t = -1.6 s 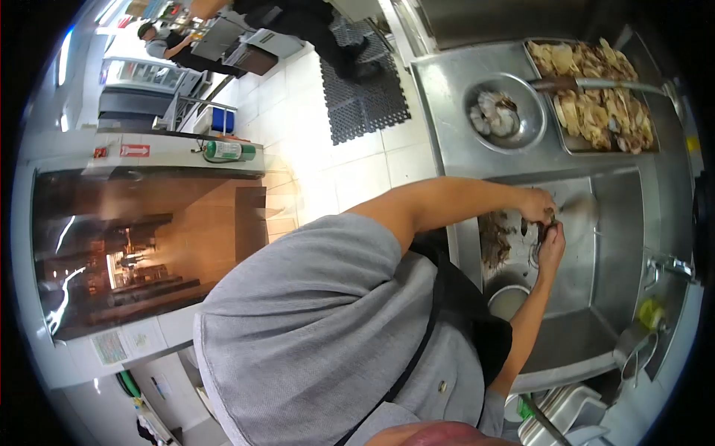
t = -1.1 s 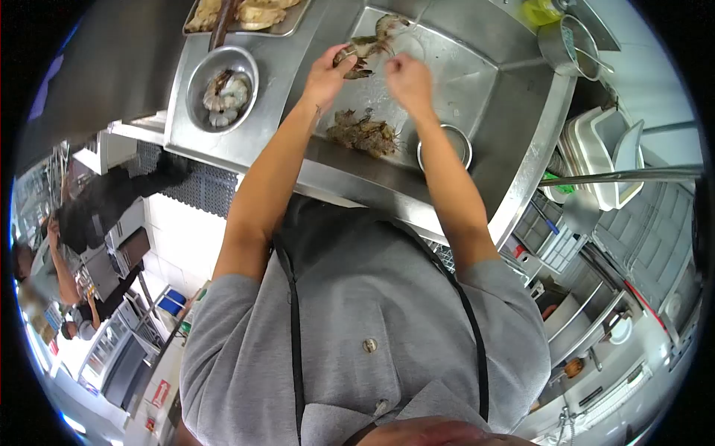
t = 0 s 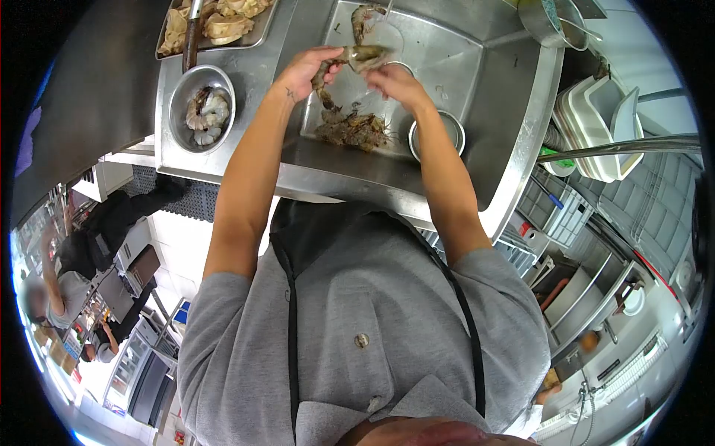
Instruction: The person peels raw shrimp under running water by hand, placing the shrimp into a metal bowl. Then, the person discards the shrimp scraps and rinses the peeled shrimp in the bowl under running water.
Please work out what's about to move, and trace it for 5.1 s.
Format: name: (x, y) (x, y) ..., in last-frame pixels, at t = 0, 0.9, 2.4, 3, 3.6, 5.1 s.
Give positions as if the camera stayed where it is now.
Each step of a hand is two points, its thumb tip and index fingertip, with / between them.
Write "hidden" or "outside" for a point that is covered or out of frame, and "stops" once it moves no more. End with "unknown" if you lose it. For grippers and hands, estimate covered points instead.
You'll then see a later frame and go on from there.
raw shrimp: (351, 57) (333, 31) outside outside outside (387, 7)
left hand: (342, 50)/(344, 57) (341, 29)/(343, 26) (368, 2)/outside outside outside outside/(390, 7)
right hand: (373, 74)/(374, 79) (364, 92)/(366, 83) outside outside outside outside

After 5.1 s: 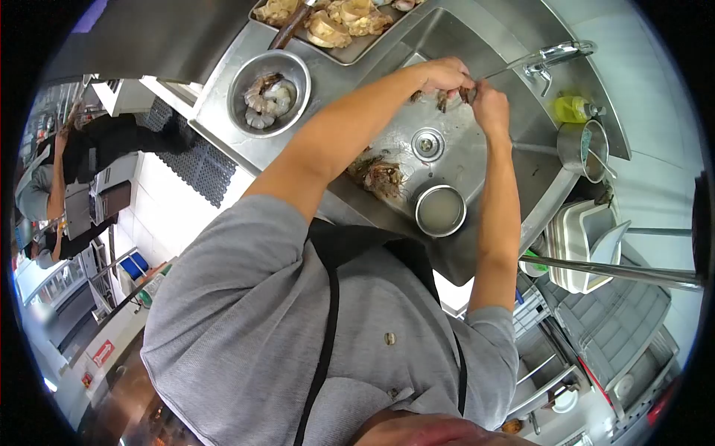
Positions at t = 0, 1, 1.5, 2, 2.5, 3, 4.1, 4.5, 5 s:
raw shrimp: (465, 91) (451, 94) (452, 101) (463, 83) (464, 91) (458, 93) (487, 81) (478, 75) (475, 64)
left hand: (474, 87)/(467, 93) (465, 86)/(463, 93) (464, 95)/(461, 104) (467, 81)/(465, 81) (467, 80)/(468, 79) (470, 80)/(469, 84) (494, 75)/(492, 80) (483, 60)/(491, 65) (477, 42)/(485, 46)
right hand: (479, 92)/(482, 89) (462, 92)/(466, 88) (460, 102)/(460, 100) (477, 84)/(474, 83) (479, 91)/(477, 92) (473, 92)/(480, 92) (493, 87)/(496, 85) (484, 71)/(486, 71) (504, 126)/(501, 126)

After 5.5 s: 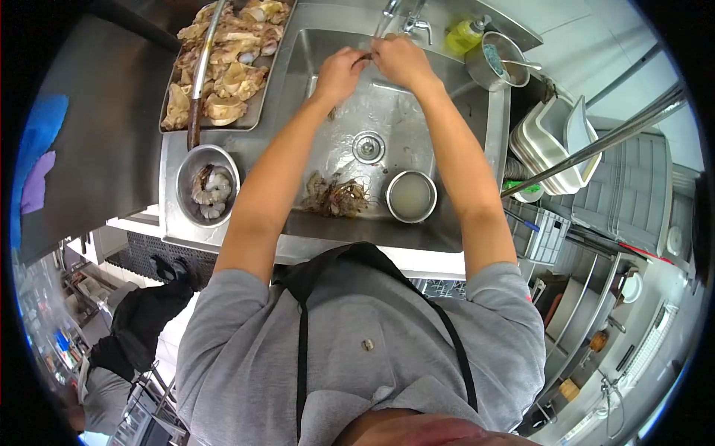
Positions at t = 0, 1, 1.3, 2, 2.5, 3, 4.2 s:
raw shrimp: (368, 57) (368, 67) (367, 62) (329, 64) (194, 175) stops
raw shrimp: (332, 103) (332, 103) (332, 103) (332, 103) (328, 94) (347, 95) (318, 148)
left hand: (365, 61)/(367, 54) (360, 73)/(356, 70) (361, 66)/(361, 60) (324, 65)/(326, 73) (164, 191)/(153, 188) (213, 179)/(206, 160) (325, 127)/(329, 124)
right hand: (373, 50)/(376, 44) (378, 74)/(382, 68) (368, 68)/(363, 58) (367, 51)/(362, 51) (324, 95)/(329, 84) (355, 97)/(354, 97) (341, 132)/(351, 133)

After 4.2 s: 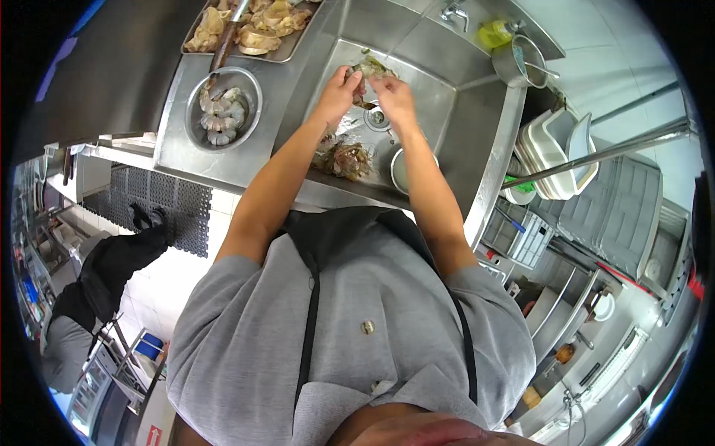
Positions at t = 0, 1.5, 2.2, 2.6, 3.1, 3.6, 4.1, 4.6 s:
raw shrimp: (370, 76) (400, 45) (404, 28) (415, 25) (419, 19) (427, 16) (426, 30) (431, 33)
left hand: (361, 73)/(364, 74) (394, 49)/(396, 49) (396, 26)/(399, 30) (408, 34)/(410, 35) (405, 36)/(404, 23) (402, 27)/(403, 24) (403, 35)/(404, 33) (406, 30)/(404, 30)
right hand: (373, 83)/(381, 88) (410, 45)/(412, 38) (402, 35)/(397, 27) (412, 33)/(413, 30) (409, 39)/(410, 36) (416, 31)/(414, 27) (408, 40)/(411, 40) (409, 37)/(410, 35)

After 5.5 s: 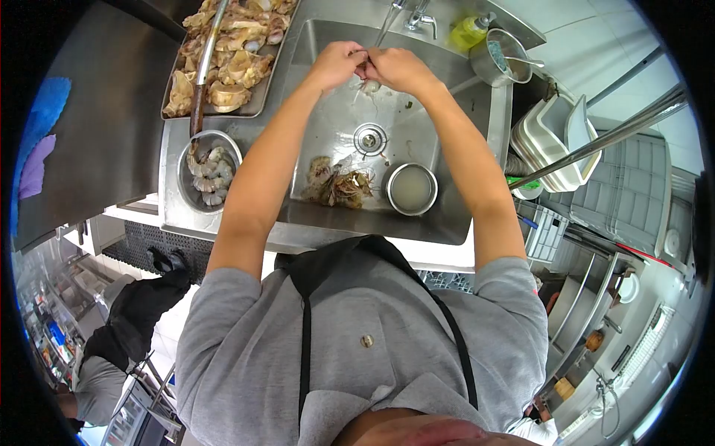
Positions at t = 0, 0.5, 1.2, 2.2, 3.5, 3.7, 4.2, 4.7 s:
raw shrimp: (368, 77) (369, 74) (359, 50) (366, 46) (371, 55) (380, 43) (362, 54) (370, 56)
left hand: (366, 54)/(369, 59) (358, 52)/(363, 56) (361, 38)/(364, 43) (357, 33)/(363, 32) (372, 37)/(376, 40) (378, 48)/(379, 38) (359, 58)/(361, 56) (368, 62)/(369, 59)
right hand: (368, 67)/(373, 61) (372, 59)/(374, 57) (372, 57)/(376, 50) (382, 40)/(388, 43) (393, 73)/(393, 67) (391, 41)/(393, 35) (370, 54)/(376, 53) (370, 59)/(369, 55)

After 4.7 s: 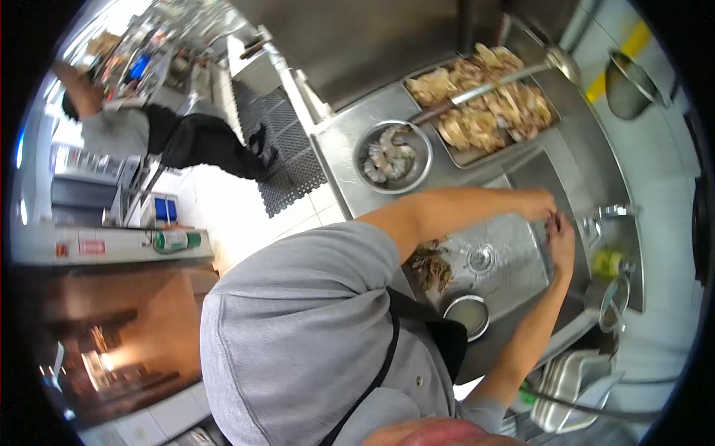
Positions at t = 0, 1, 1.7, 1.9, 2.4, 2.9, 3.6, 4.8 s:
raw shrimp: (552, 219) hidden (546, 176) (450, 168) (419, 168) hidden hidden hidden
pile of shrimp shells and heads: (430, 268) (430, 268) (430, 268) (430, 268) (430, 268) (437, 265) (426, 269) (349, 397)
left hand: (547, 220)/(549, 219) (554, 189)/(556, 198) (546, 181)/(542, 180) (475, 154)/(474, 150) (462, 240)/(467, 232) (438, 253)/(438, 240) (438, 257)/(435, 259) (383, 397)/(374, 393)
right hand: (552, 221)/(553, 218) (570, 194)/(568, 193) (560, 195)/(559, 193) (555, 219)/(551, 217) (499, 256)/(497, 259) (450, 267)/(458, 269) (444, 258)/(442, 265) (384, 401)/(386, 391)

